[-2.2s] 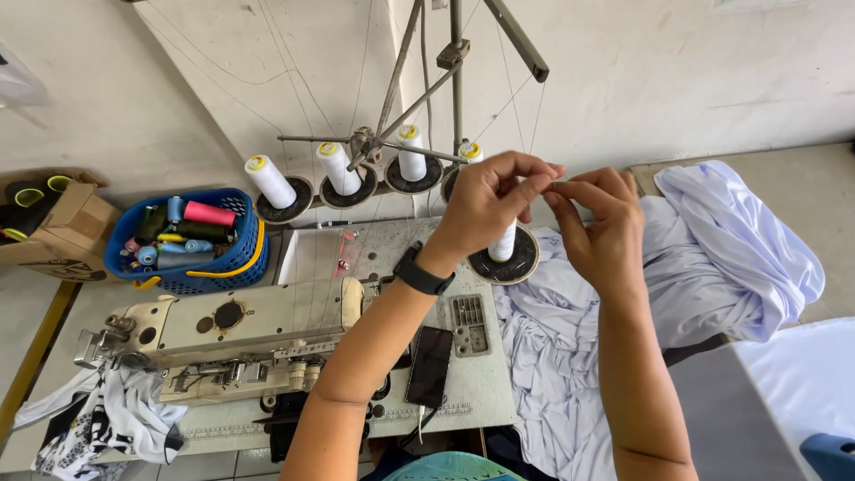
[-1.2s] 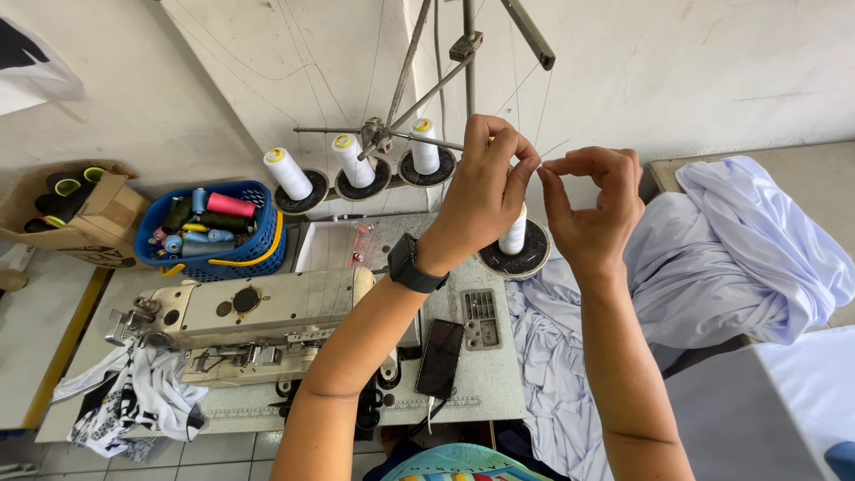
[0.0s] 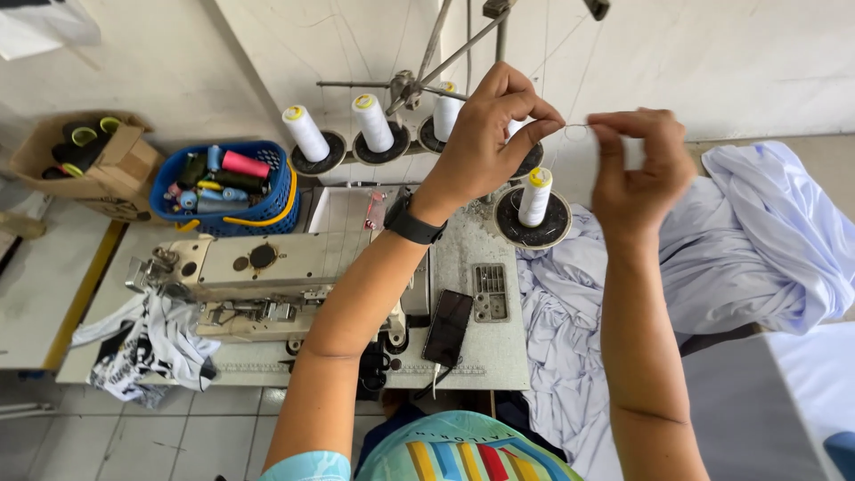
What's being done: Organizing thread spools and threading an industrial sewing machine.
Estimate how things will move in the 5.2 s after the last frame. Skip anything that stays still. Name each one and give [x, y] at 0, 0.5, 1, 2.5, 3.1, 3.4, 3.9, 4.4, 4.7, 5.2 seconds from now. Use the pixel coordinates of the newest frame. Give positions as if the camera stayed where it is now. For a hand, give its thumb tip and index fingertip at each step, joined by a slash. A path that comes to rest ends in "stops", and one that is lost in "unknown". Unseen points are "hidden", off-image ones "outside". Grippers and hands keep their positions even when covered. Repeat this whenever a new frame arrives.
white sewing thread: hidden hidden [326, 38] [208, 200] [125, 193] [179, 152] [230, 131] [234, 123] [217, 119] [203, 104]
left hand: [555, 123]/[561, 121] [404, 69]/[405, 55] [298, 18]/[306, 19] [226, 216]/[230, 216] [151, 196]/[175, 175] [201, 161]/[228, 151] [221, 106]/[228, 113] [232, 129]/[237, 131] [222, 123]/[230, 128] [214, 109]/[218, 119]
right hand: [604, 119]/[601, 125] [748, 195]/[727, 191] [498, 288]/[499, 267] [245, 193]/[249, 200] [198, 230]/[199, 229] [210, 158]/[217, 162] [266, 151]/[275, 152] [270, 133]/[287, 121] [245, 140]/[256, 127] [234, 122]/[221, 112]

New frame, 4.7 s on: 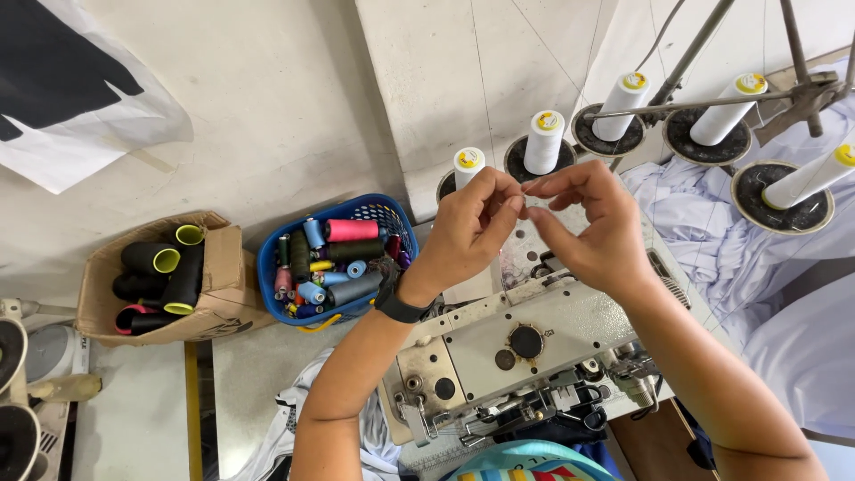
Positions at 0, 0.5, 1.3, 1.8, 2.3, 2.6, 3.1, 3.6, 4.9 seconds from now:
white sewing thread: [522, 198] [503, 185] [503, 196] [483, 188] [513, 85] stops
white sewing thread: hidden hidden hidden hidden hidden hidden [561, 181] [539, 180] [618, 224]
left hand: [519, 200]/[521, 203] [504, 186]/[499, 196] [500, 194]/[508, 197] [460, 182]/[460, 182] [557, 174]/[566, 154] [595, 109]/[574, 66] [540, 186]/[526, 177] [541, 198]/[533, 190] [627, 214]/[641, 197]
right hand: [526, 210]/[548, 191] [525, 194]/[511, 186] [512, 197]/[505, 195] [586, 195]/[586, 193] unknown

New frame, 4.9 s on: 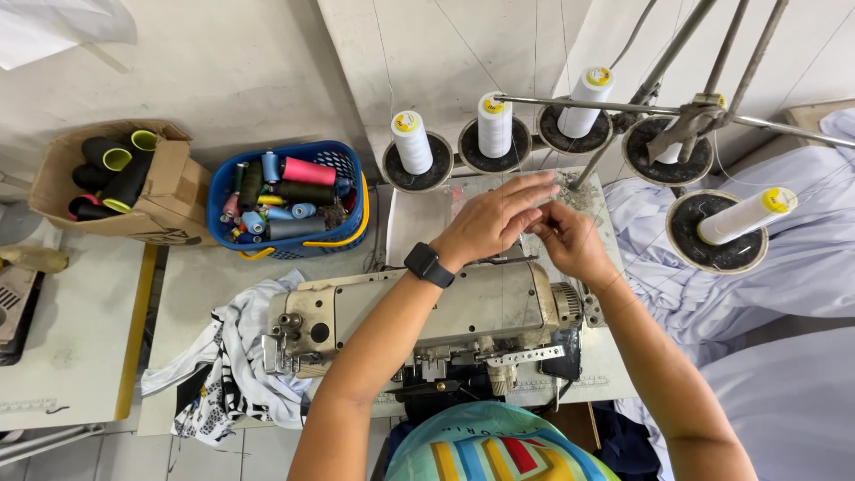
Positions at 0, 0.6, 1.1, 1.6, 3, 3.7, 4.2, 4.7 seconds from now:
white sewing thread: [537, 216] [540, 170] [516, 155] [519, 176] [535, 183] [530, 175] [514, 158] [525, 167]
left hand: [535, 206]/[556, 192] [528, 159]/[531, 159] [513, 160]/[514, 162] [507, 151]/[509, 158] [531, 184]/[533, 183] [525, 172]/[522, 181] [513, 166]/[504, 174] [520, 165]/[526, 170]
right hand: [534, 223]/[535, 225] [560, 174]/[560, 174] [547, 169]/[532, 142] [521, 186]/[515, 187] [542, 187]/[541, 187] [527, 178]/[544, 161] [538, 170]/[523, 160] [526, 171]/[525, 168]

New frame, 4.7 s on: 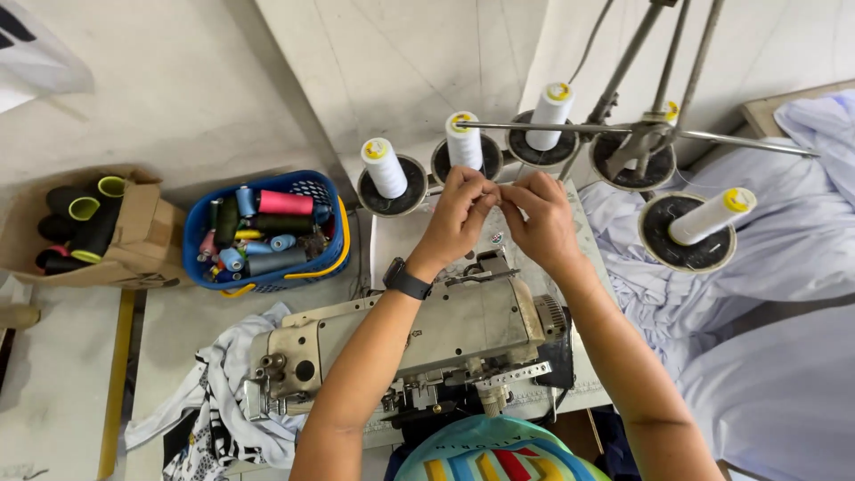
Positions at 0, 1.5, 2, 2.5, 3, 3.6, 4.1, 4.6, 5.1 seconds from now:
white sewing thread: hidden [552, 132] [540, 159] [522, 161] [561, 140] [565, 153] [546, 158] [549, 161] [568, 127]
left hand: [492, 192]/[499, 196] [533, 132]/[546, 121] [526, 130]/[533, 123] [519, 139]/[524, 144] [543, 155]/[549, 159] [545, 147]/[551, 151] [542, 145]/[544, 139] [551, 152]/[552, 145] [590, 154]/[601, 137]
right hand: [499, 196]/[498, 193] [585, 126]/[565, 130] [549, 189]/[546, 184] [528, 180]/[525, 183] [611, 77]/[592, 83] [585, 140]/[579, 141] [555, 225]/[555, 227] [550, 172]/[551, 172] [582, 161]/[589, 161]

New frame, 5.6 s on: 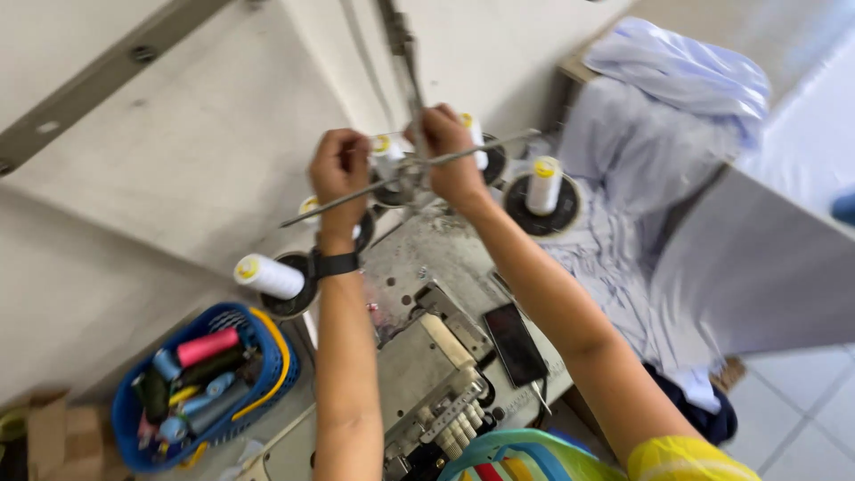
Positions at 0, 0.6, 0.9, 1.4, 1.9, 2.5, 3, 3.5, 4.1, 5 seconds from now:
white sewing thread: [387, 138] [363, 126] [356, 128] [349, 114] [344, 111] [343, 125] [352, 128] [340, 136] [347, 128] [360, 139]
left hand: [365, 136]/[364, 139] [351, 123]/[354, 127] [343, 133]/[349, 137] [341, 131]/[340, 129] [332, 138]/[326, 121] [332, 128]/[335, 123] [339, 138]/[341, 141] [336, 139]/[336, 143] [336, 134]/[341, 139] [323, 138]/[324, 134]
right hand: [405, 128]/[413, 136] [370, 127]/[374, 137] [370, 119]/[374, 126] [363, 90]/[365, 100] [367, 91]/[369, 101] [355, 124]/[358, 132] [370, 114]/[364, 116] [351, 141]/[358, 127] [363, 130]/[355, 132] [407, 132]/[401, 138]

